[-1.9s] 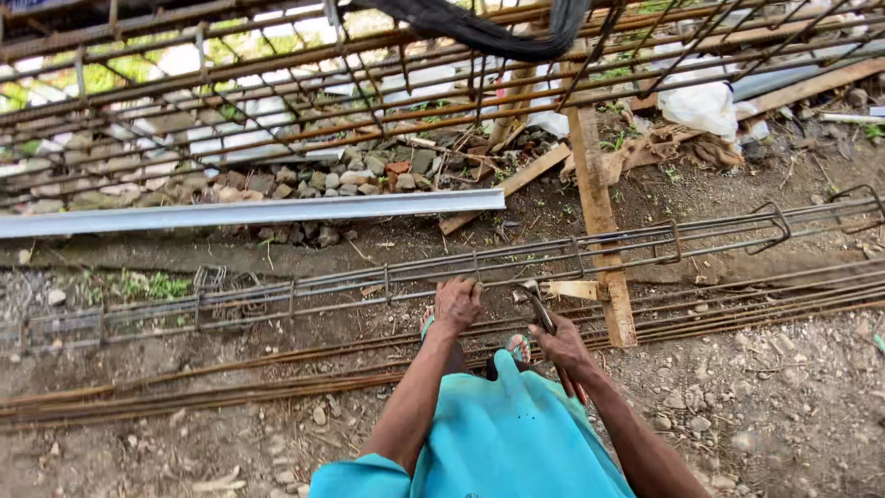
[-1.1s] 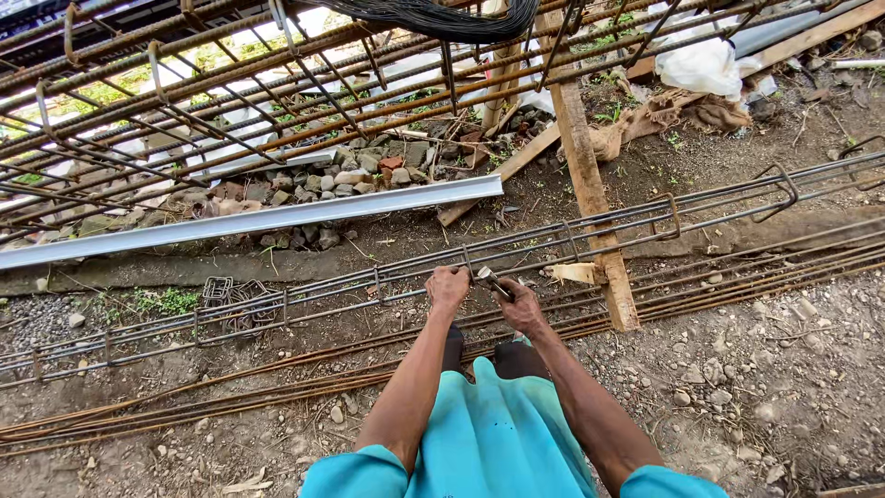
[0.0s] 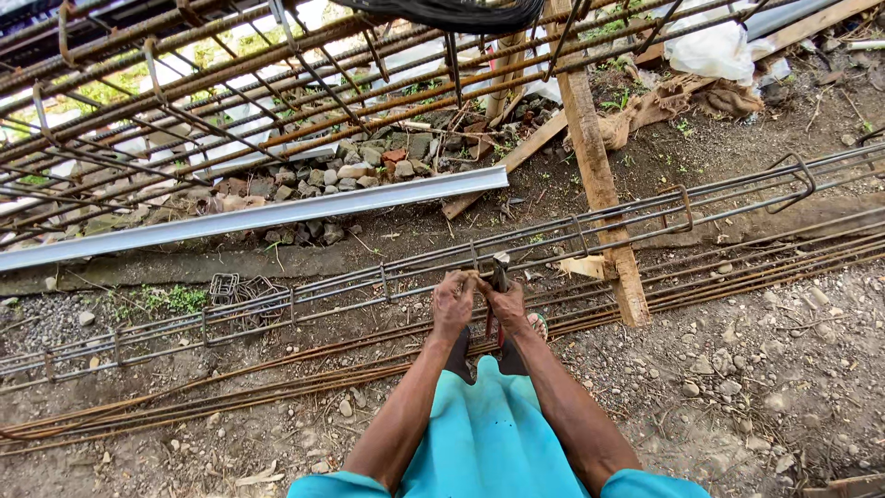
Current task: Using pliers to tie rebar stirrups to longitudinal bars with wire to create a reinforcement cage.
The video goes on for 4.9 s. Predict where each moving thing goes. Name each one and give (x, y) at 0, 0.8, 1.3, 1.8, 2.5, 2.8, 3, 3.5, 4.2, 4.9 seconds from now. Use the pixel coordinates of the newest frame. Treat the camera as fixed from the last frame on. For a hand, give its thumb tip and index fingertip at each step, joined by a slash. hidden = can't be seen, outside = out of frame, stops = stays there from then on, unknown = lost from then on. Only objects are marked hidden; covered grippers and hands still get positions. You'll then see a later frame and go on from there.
red-handled pliers: (499, 292) (504, 291) (500, 287) (491, 288) (458, 326) (484, 295) (484, 299) (497, 339) (488, 335) (500, 332)
left hand: (472, 277)/(480, 276) (480, 262)/(468, 269) (473, 268)/(469, 278) (469, 269)/(465, 278) (481, 269)/(470, 278) (485, 269)/(476, 273) (479, 263)/(467, 276) (468, 303)/(471, 305) (511, 306)/(485, 306) (514, 302)/(484, 319)
right hand: (473, 277)/(482, 289) (483, 282)/(484, 280) (478, 283)/(485, 280) (467, 285)/(480, 282) (461, 295)/(465, 296) (472, 293)/(471, 293) (477, 301)/(475, 298) (481, 336)/(482, 324) (473, 351)/(494, 315) (504, 373)/(513, 351)

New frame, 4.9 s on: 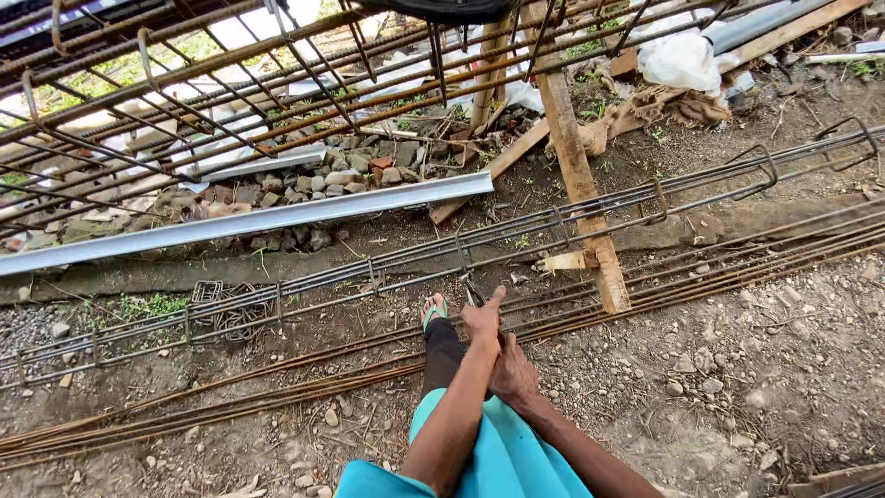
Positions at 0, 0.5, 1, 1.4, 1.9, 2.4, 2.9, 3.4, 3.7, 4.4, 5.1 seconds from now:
red-handled pliers: (488, 321) (487, 330) (524, 321) (528, 325) (538, 309) (529, 287) (502, 240) (505, 227) (488, 223) (468, 214) (468, 224)
short piece of thin tie wire: hidden hidden hidden (510, 310) (504, 327) (498, 317) hidden hidden hidden hidden (441, 213)
left hand: (501, 290)/(472, 310) (499, 298)/(491, 308) (512, 298)/(516, 292) (513, 310)/(517, 316) (494, 315)/(502, 318) (484, 291)/(492, 293) (439, 232)/(444, 224) (451, 251)/(450, 247) (451, 245)/(445, 242) (451, 214)/(453, 218) (434, 203)/(440, 210)
right hand: (493, 361)/(501, 340) (472, 349)/(474, 367) (517, 347)/(519, 365) (516, 349)/(526, 357) (530, 332)/(520, 340) (517, 295)/(514, 291) (485, 244)/(495, 242) (504, 234)/(503, 230) (486, 233)/(485, 224) (460, 220)/(463, 220) (463, 235)/(462, 240)

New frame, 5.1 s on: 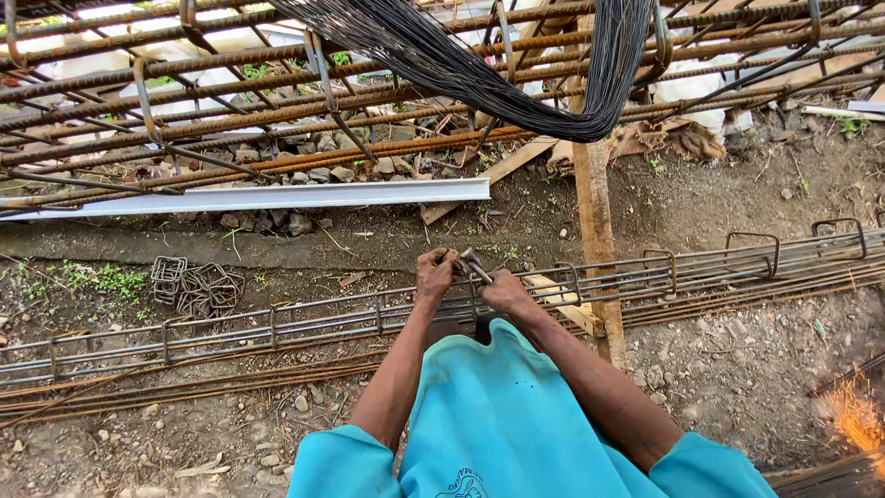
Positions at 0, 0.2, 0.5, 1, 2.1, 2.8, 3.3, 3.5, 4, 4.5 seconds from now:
red-handled pliers: (487, 279) (501, 297) (500, 296) (501, 297) (505, 287) stops
left hand: (453, 251)/(457, 259) (459, 254)/(463, 260) (473, 262)/(476, 261) (484, 269)/(481, 275) (477, 277)/(480, 282) (482, 259)/(472, 278) (483, 255)/(481, 267) (482, 263)/(481, 277) (462, 297)/(456, 302) (472, 302)/(464, 308)
right hand: (480, 292)/(478, 294) (485, 286)/(483, 291) (485, 286)/(477, 289) (485, 285)/(481, 289) (481, 275)/(484, 281) stops

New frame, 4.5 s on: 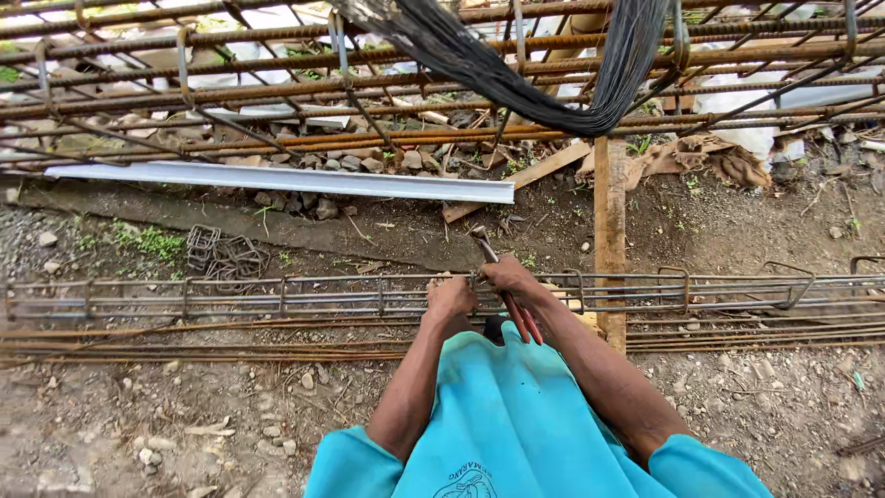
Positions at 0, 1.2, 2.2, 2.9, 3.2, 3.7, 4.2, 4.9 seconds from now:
red-handled pliers: (505, 285) (510, 286) (512, 277) (498, 283) (538, 279) (532, 249) (526, 246) (530, 255)
left hand: (472, 294)/(465, 300) (460, 294)/(458, 287) (477, 293)/(470, 271) (476, 277)/(475, 269) (476, 267)/(475, 269) (468, 256)/(471, 257) (466, 252)/(466, 252) (519, 277)/(522, 251)
right hand: (483, 271)/(486, 276) (484, 273)/(489, 279) (485, 277)/(493, 280) (469, 273)/(475, 267) (524, 283)/(525, 258) (539, 259)/(533, 258) (530, 257)/(527, 257) (542, 260)/(522, 239)

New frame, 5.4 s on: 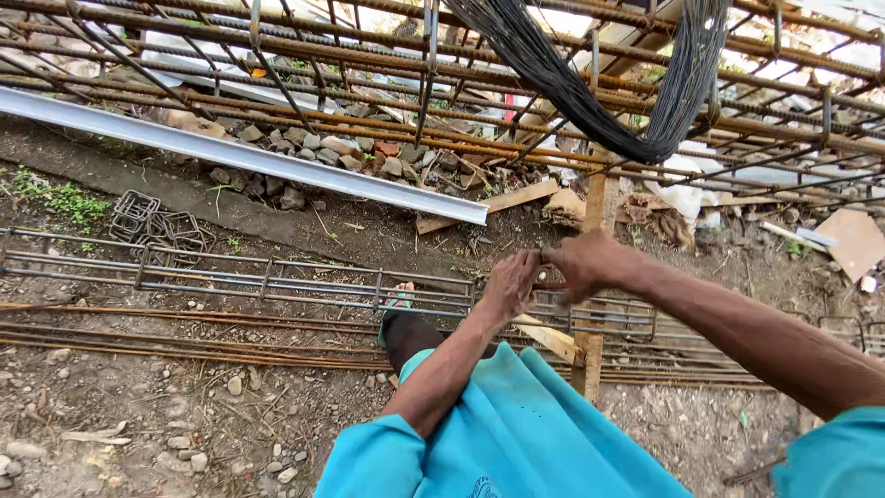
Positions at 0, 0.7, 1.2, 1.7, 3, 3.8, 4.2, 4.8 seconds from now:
red-handled pliers: (545, 274) (554, 280) (543, 368) (641, 486) (643, 453) (636, 425) (608, 406) (561, 362)
left hand: (529, 293)/(536, 259) (552, 283)/(549, 274) (523, 357)/(519, 353) (619, 461)/(616, 459) (581, 347)/(562, 309) (570, 345)/(565, 338) (567, 359)/(564, 338) (577, 332)/(554, 330)
right hand: (556, 302)/(554, 268) (579, 286)/(562, 269) (558, 391)/(562, 375) (644, 488)/(627, 488) (627, 450)/(613, 445) (623, 406)/(615, 397) (604, 383)/(602, 378) (559, 358)/(560, 349)

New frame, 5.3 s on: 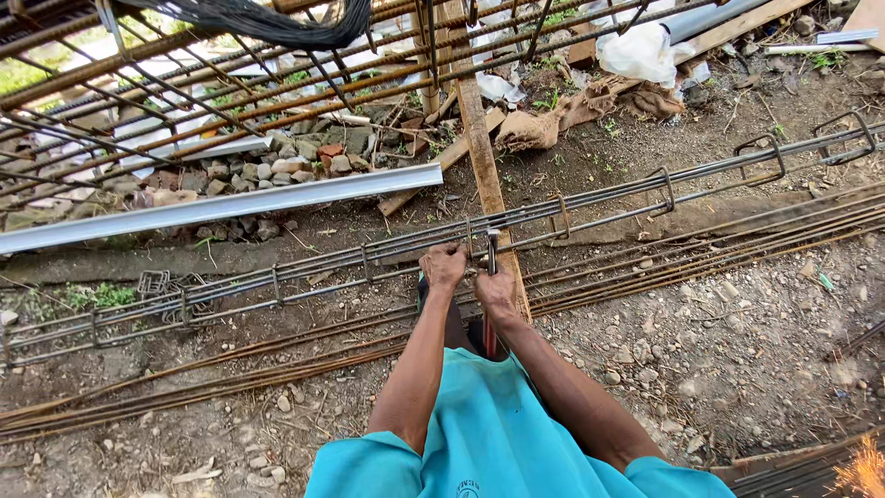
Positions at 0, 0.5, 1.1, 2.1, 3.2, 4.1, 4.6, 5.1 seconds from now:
red-handled pliers: (491, 288) (491, 284) (479, 293) (473, 289) (477, 278) (483, 271) (485, 267) (474, 288)
left hand: (459, 245)/(462, 254) (462, 246)/(460, 252) (460, 251)/(459, 248) (456, 255)/(456, 249) (456, 250)/(445, 252) (466, 244)/(455, 252) (454, 239)/(449, 252) (457, 227)/(452, 232)
right hand: (482, 273)/(495, 261) (482, 273)/(479, 261) (467, 267)/(468, 272) (464, 257)/(468, 268) (466, 269)/(468, 271) (462, 269)/(466, 267) (467, 271)/(466, 269) (471, 254)/(469, 268)

